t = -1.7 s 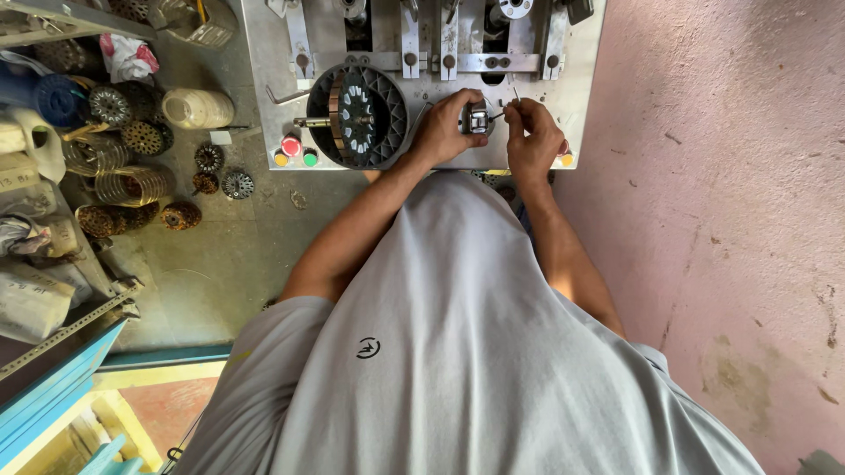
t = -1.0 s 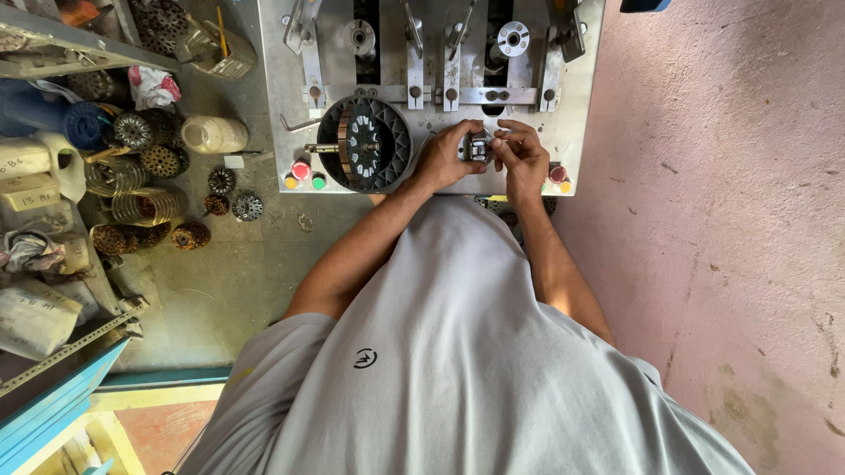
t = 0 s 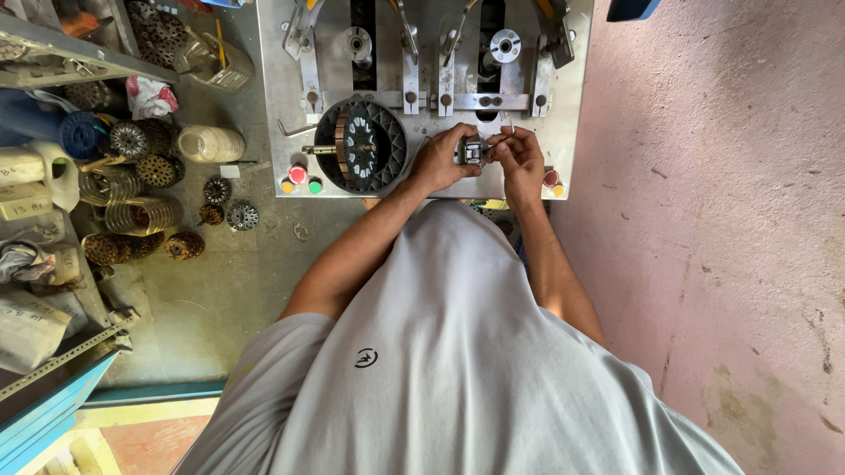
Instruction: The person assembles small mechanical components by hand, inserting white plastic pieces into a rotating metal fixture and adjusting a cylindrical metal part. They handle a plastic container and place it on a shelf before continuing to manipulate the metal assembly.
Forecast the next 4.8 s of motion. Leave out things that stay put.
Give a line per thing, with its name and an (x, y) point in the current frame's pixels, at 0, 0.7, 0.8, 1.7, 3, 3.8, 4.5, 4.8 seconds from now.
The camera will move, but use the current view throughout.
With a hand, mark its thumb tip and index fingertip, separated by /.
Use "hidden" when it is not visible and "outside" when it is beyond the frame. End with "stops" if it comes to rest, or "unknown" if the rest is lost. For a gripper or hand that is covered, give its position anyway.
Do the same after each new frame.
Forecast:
thin dark hex key: (503, 140) (534, 141) (532, 142) (489, 146) (490, 138) (495, 142) (585, 107) (555, 107)
left hand: (479, 174)/(472, 133) (484, 170)/(468, 142) (488, 159)/(469, 137) (472, 168)/(471, 131) (475, 165)/(474, 129) (475, 165)/(474, 127) (456, 158)/(446, 134) (457, 160)/(449, 135)
right hand: (501, 142)/(504, 131) (538, 132)/(544, 140) (538, 134)/(544, 142) (496, 145)/(497, 142) (494, 139)/(489, 132) (504, 134)/(502, 129) (579, 110)/(580, 111) (554, 110)/(561, 111)

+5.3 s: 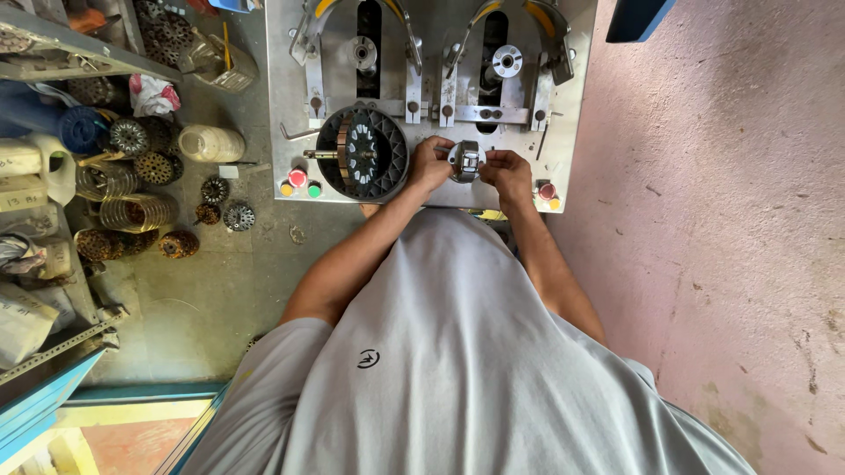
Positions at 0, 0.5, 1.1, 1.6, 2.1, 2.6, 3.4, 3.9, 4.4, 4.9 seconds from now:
small slotted metal fixture with round flange: (466, 161) (466, 161) (466, 161) (466, 161) (466, 161) (466, 161) (461, 159) (448, 111) (401, 92) (399, 77)
left hand: (455, 170)/(454, 148) (457, 163)/(449, 148) (444, 151)/(444, 144) (424, 170)/(422, 156) (430, 176)/(431, 167) (430, 178)/(428, 163) (473, 215)/(466, 191) (455, 156)/(440, 58) (423, 128)/(421, 62) (422, 108)/(415, 36)
right hand: (481, 166)/(488, 156) (480, 169)/(485, 158) (496, 165)/(498, 160) (490, 185)/(492, 177) (490, 176)/(491, 173) (491, 176)/(491, 169) (455, 158)/(468, 135) (444, 114)/(479, 82) outside unknown

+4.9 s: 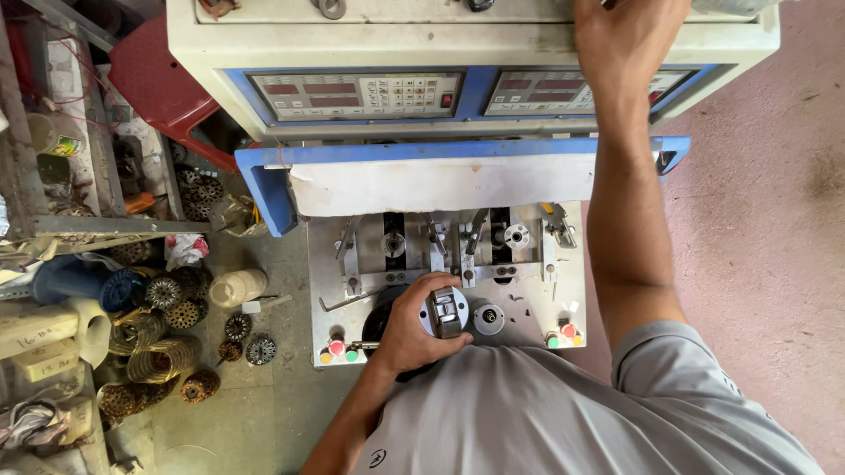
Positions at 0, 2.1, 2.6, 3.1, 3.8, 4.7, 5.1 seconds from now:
large tapered metal fixture with flange and hub: hidden (677, 283) (640, 302) (587, 306) (506, 321) (495, 321) (498, 322)

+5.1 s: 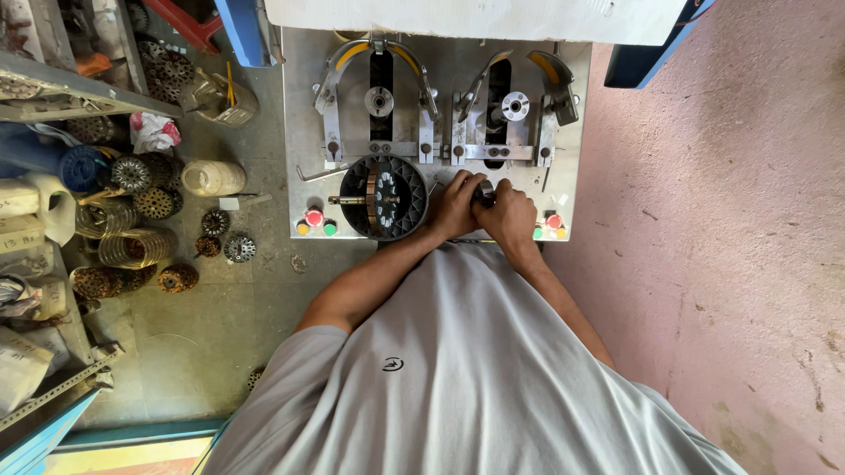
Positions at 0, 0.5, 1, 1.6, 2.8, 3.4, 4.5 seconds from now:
large tapered metal fixture with flange and hub: (485, 194) (496, 190) (500, 194) (511, 177) (517, 181) (515, 188) (524, 203)
left hand: (485, 211)/(485, 175) (500, 213)/(497, 168) (501, 215)/(497, 170) (503, 188)/(511, 151) (514, 199)/(520, 153) (515, 203)/(517, 157) (520, 222)/(527, 174)
right hand: (477, 200)/(499, 198) (491, 199)/(511, 197) (495, 200)/(515, 201) (504, 186)/(527, 190) (507, 187)/(532, 193) (510, 192)/(535, 197) (518, 203)/(535, 205)

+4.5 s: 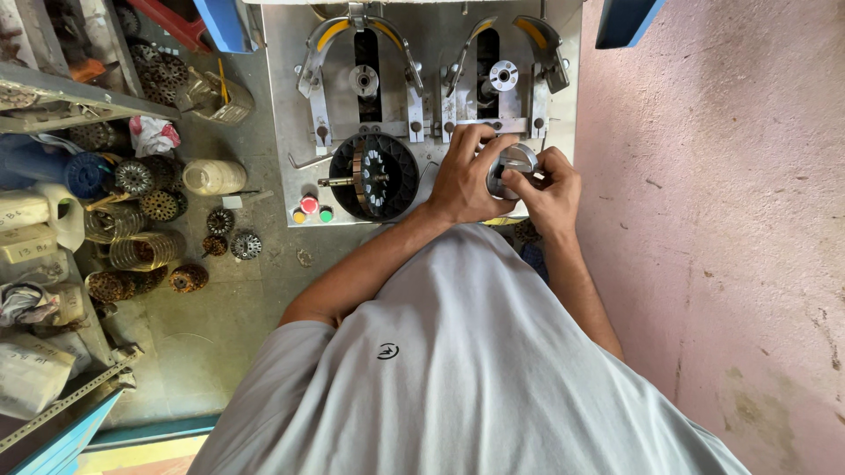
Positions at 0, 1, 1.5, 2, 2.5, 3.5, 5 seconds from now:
large tapered metal fixture with flange and hub: (512, 172) (518, 168) (537, 187) (503, 213) (459, 185) (445, 144) (436, 142)
thin dark hex key: (543, 144) (543, 144) (543, 144) (543, 144) (543, 144) (586, 119) (462, 145)
left hand: (509, 191)/(510, 138) (519, 199)/(520, 133) (546, 226)/(560, 147) (510, 255)/(531, 188) (468, 208)/(462, 156) (416, 116)/(438, 109) (423, 108)/(432, 106)
right hand: (507, 173)/(525, 175) (525, 168)/(527, 164) (560, 191)/(521, 160) (515, 196)/(492, 179) (521, 161)/(516, 176) (573, 143)/(577, 123) (496, 149)/(469, 138)

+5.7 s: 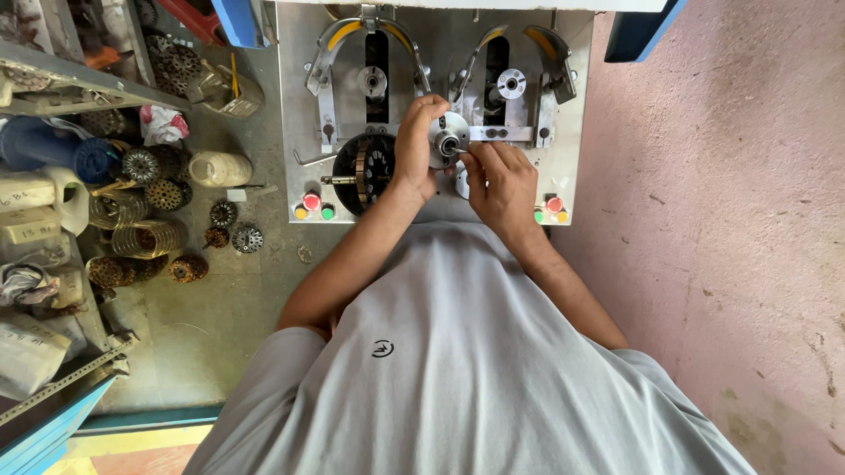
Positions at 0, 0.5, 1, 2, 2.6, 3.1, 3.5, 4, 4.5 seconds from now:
large tapered metal fixture with flange and hub: (448, 140) (455, 143) (478, 145) (481, 154) (481, 165) stops
thin dark hex key: (461, 152) (491, 134) (510, 134) (521, 135) (521, 139) (527, 148) (533, 159) stops
left hand: (437, 103)/(444, 102) (432, 112)/(451, 113) (480, 145)/(477, 106) (470, 152)/(455, 100) (478, 168)/(475, 115) (481, 175)/(479, 123) (479, 173)/(472, 119) (478, 171)/(470, 118) (473, 168)/(463, 116)
right hand: (467, 152)/(471, 150) (467, 157)/(487, 124) (499, 144)/(508, 134) (503, 157)/(517, 149) (500, 165)/(514, 157) stops

